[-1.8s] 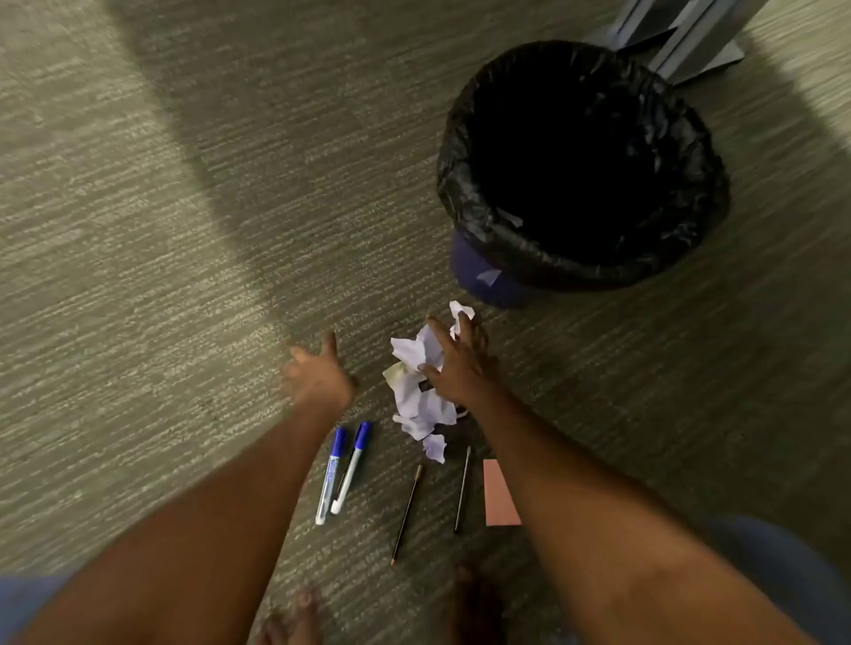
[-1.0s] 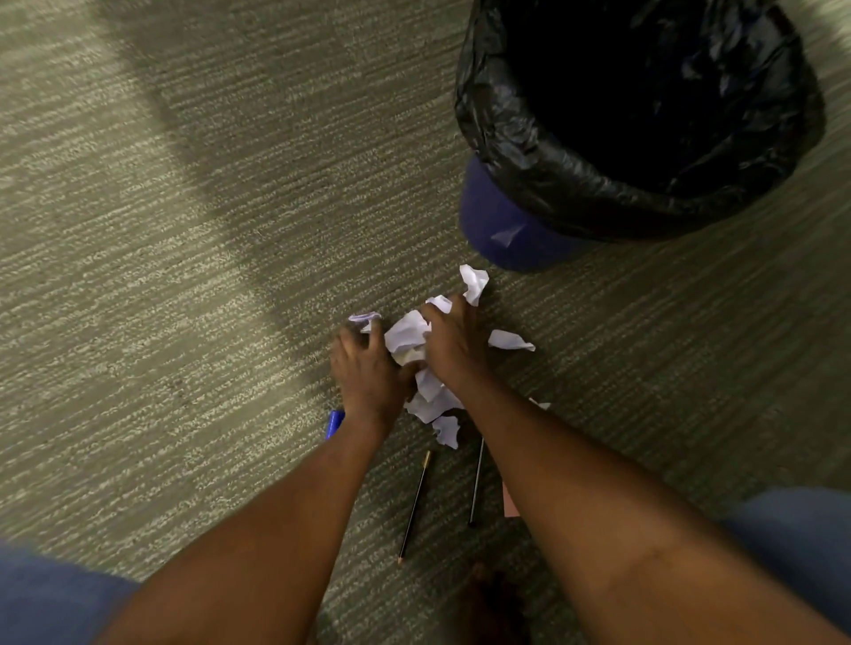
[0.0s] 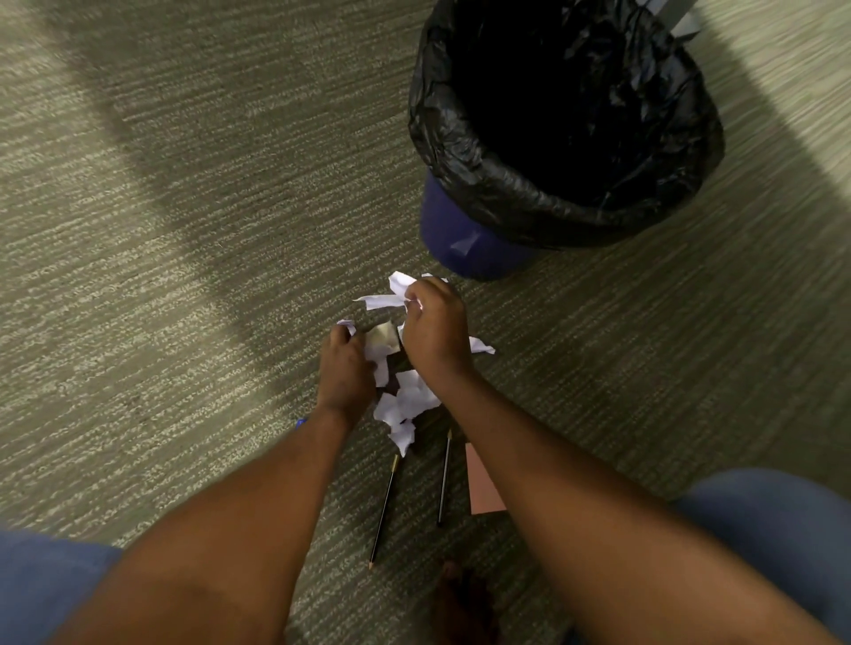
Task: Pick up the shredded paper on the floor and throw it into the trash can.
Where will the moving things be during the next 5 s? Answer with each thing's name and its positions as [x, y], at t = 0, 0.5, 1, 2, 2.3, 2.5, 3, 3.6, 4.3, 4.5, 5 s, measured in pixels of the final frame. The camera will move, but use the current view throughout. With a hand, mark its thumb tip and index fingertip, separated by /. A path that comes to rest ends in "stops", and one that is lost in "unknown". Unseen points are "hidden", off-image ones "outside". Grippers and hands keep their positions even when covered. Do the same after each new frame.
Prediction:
torn white paper with long strip: [398, 293] [409, 258] [449, 189] outside outside [655, 4] hidden hidden hidden hidden hidden
crumpled white paper scrap: [378, 368] [368, 361] [352, 253] outside outside [587, 54] hidden hidden hidden hidden hidden
squarish white paper scrap: hidden hidden hidden [375, 286] [375, 286] [375, 286] [375, 286] [375, 286] [375, 286] [375, 291] [377, 303]
left hand: [366, 368]/[360, 337] [362, 366]/[364, 354] [341, 253]/[316, 226] outside outside [564, 37]/[560, 25] [531, 7]/outside [446, 15]/[446, 23] [352, 307]/[374, 261] [345, 331]/[379, 280] [362, 329]/[366, 305]
right hand: [420, 303]/[408, 297] [430, 268]/[424, 266] [463, 201]/[466, 192] unknown

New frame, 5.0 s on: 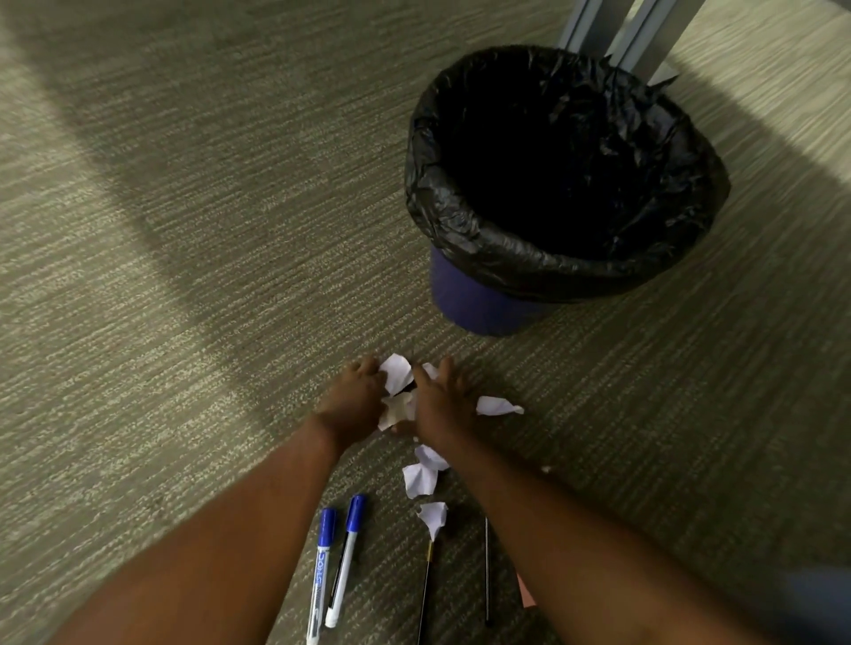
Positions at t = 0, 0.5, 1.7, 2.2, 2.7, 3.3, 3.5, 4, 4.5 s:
squarish white paper scrap: [395, 372] [387, 378] [365, 190] [543, 192] hidden hidden hidden hidden hidden
bunch of white and yellowish paper scraps: [410, 403] [404, 402] [479, 192] [563, 164] hidden hidden hidden hidden hidden
bunch of crumpled white paper scraps: [424, 472] [424, 472] [424, 472] [424, 472] [424, 472] [424, 472] [450, 457] [449, 450] [448, 450]
left hand: [382, 400]/[385, 374] [374, 406]/[379, 391] [342, 188]/[314, 191] [535, 160]/[525, 168] [477, 235]/[466, 253] [449, 430]/[450, 394] [443, 504]/[451, 426] [442, 509]/[454, 440] [444, 476]/[459, 448]
right hand: [398, 422]/[415, 364] [425, 392]/[416, 385] [491, 208]/[485, 207] [565, 166]/[602, 151] [648, 255]/[657, 277] [535, 432]/[564, 416] [529, 466]/[562, 436] [530, 459]/[542, 436] [509, 429]/[507, 398]

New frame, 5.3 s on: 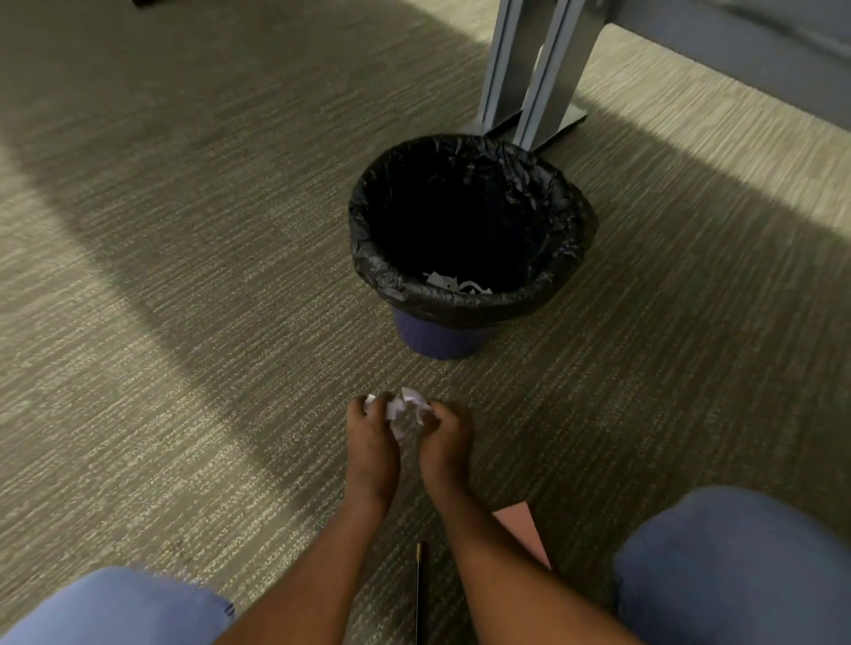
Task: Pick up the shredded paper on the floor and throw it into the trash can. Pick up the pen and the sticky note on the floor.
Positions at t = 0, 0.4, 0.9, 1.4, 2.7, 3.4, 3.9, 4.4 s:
bunch of crumpled white paper scraps: [395, 411] [344, 288] [459, 185] hidden hidden hidden hidden hidden
twisted white paper scrap: [418, 400] [382, 293] [477, 205] hidden hidden hidden hidden hidden
pair of blue-capped white markers: [335, 554] [335, 554] [335, 554] [335, 554] [343, 536] [347, 547] [346, 562] [368, 511]
black pencil with yellow end: [420, 594] [420, 594] [420, 594] [420, 594] [420, 594] [418, 598] [448, 552] [518, 521]
black and silver striped pencil: [469, 553] [469, 553] [469, 553] [469, 553] [467, 534] [444, 549] [443, 542] [522, 518]
salmon-pink sticky note pad: [524, 531] [524, 531] [524, 531] [524, 531] [524, 531] [524, 531] [524, 531] [498, 523]
left hand: [390, 421]/[388, 394] [336, 299]/[342, 274] [466, 207]/[451, 174] [425, 209]/[428, 204] [338, 552]/[292, 555] [373, 562]/[328, 571] [341, 560]/[335, 555] [366, 525]/[356, 504]
right hand: [431, 413]/[427, 404] [398, 315]/[399, 295] [479, 219]/[477, 198] [502, 252]/[503, 230] [462, 536]/[482, 513] [424, 553]/[446, 538] [431, 542]/[440, 531] [495, 519]/[529, 521]

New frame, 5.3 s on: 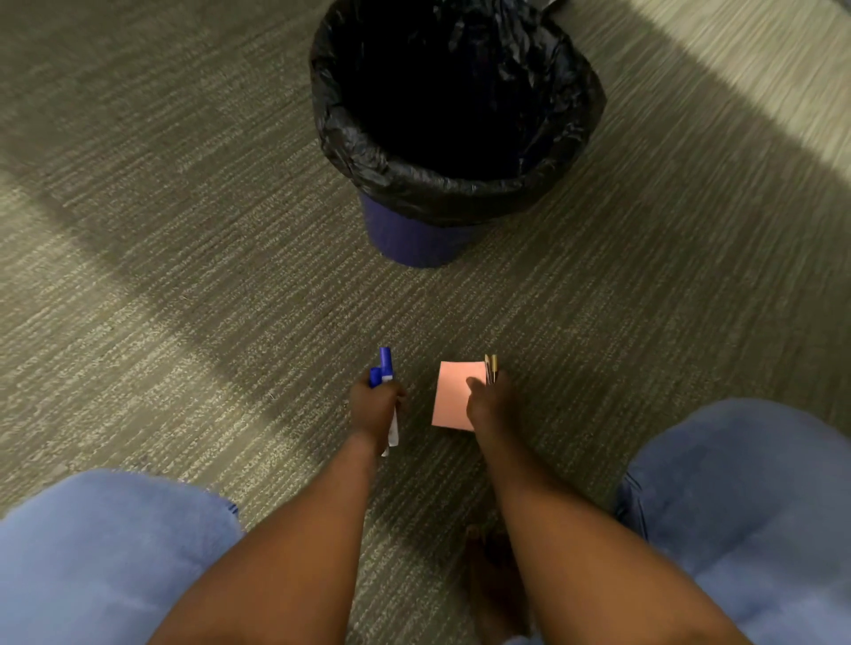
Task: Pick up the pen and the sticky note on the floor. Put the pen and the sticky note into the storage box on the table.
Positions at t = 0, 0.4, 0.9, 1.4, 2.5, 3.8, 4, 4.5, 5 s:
pair of blue-capped white markers: [386, 396] [399, 381] [382, 377] [361, 418] hidden hidden hidden hidden hidden
black pencil with yellow end: [493, 376] [488, 361] [476, 352] [601, 378] hidden hidden hidden hidden hidden
black and silver striped pencil: [487, 375] [477, 358] [464, 349] hidden hidden hidden hidden hidden hidden
salmon-pink sticky note pad: [459, 395] [442, 366] [416, 361] [423, 382] hidden hidden hidden hidden hidden
left hand: [400, 391]/[397, 381] [427, 355]/[412, 363] [411, 364]/[391, 360] [403, 388]/[376, 386] unknown
right hand: [469, 380]/[486, 378] [452, 352]/[479, 352] [437, 330]/[452, 347] [511, 326]/[496, 359] unknown

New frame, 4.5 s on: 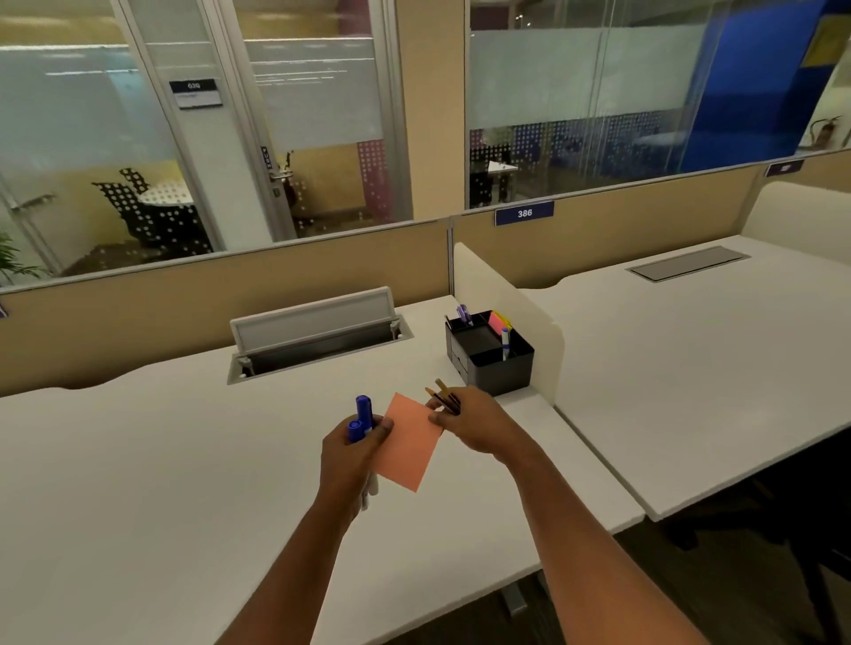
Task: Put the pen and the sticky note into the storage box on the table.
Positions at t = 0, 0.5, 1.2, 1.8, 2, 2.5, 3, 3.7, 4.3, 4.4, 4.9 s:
pair of blue-capped white markers: [363, 448] [348, 395] [339, 396] [354, 394] [352, 393] [351, 393] [372, 378] [401, 361] [411, 358] [410, 359] [403, 362]
black pencil with yellow end: [455, 400] [472, 325] [512, 282] [510, 296] [505, 301] [505, 312] [482, 305] [462, 317] [443, 317] [443, 320] [455, 326]
black and silver striped pencil: [445, 403] [465, 326] [504, 284] hidden hidden hidden hidden [457, 318] [440, 317] [439, 316] [424, 315]
salmon-pink sticky note pad: [407, 442] [427, 349] [478, 294] [493, 305] [492, 308] [490, 313] [490, 310] stops
left hand: [384, 420]/[380, 421] [366, 366]/[365, 372] [353, 369]/[351, 373] [364, 365]/[362, 374] [361, 362]/[361, 373] [360, 362]/[358, 375] [381, 351]/[380, 362] [427, 345]/[420, 341] [435, 343]/[429, 337] [429, 338]/[427, 339] [417, 344]/[415, 339]
right hand: [428, 413]/[426, 408] [451, 334]/[453, 334] [501, 288]/[504, 291] [503, 302]/[508, 299] [500, 306]/[507, 304] [497, 315]/[504, 313] [473, 299]/[477, 309] [460, 293]/[456, 296] [442, 292]/[432, 299] [441, 291]/[428, 299] [453, 294]/[442, 307]

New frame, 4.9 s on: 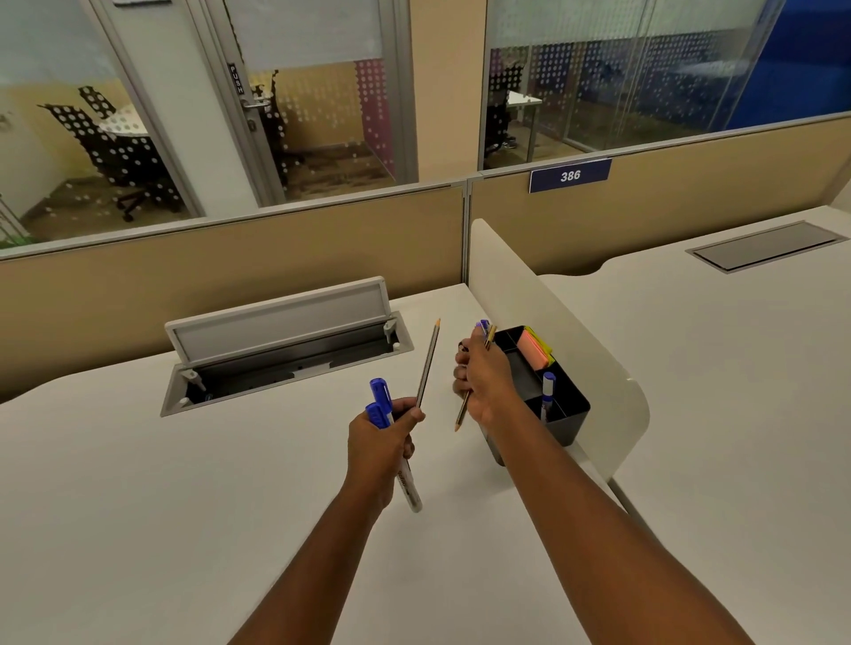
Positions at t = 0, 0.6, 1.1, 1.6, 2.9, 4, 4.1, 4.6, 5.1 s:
pair of blue-capped white markers: [394, 444] [383, 440] [392, 443] [396, 443] [388, 443] [360, 482] [361, 482] [363, 478] [370, 459]
black pencil with yellow end: [475, 378] [463, 352] [437, 359] [426, 368] [458, 348] [468, 338] [468, 340] [463, 343] [459, 343]
black and silver striped pencil: [428, 364] [404, 365] [420, 372] [413, 365] [451, 349] [464, 340] [465, 341] [459, 342] [456, 341]
left hand: [416, 412]/[414, 405] [396, 408]/[399, 403] [404, 403]/[410, 407] [409, 402]/[411, 403] [411, 410]/[411, 401] [374, 445]/[376, 440] [374, 444]/[377, 439] [376, 440]/[379, 436] [386, 422]/[389, 418]
right hand: [474, 327]/[456, 346] [432, 347]/[425, 336] [435, 393]/[413, 362] [416, 405]/[408, 366] [446, 348]/[447, 343] [465, 343]/[467, 341] [468, 345]/[468, 344] [477, 348]/[467, 346] [474, 313]/[465, 308]

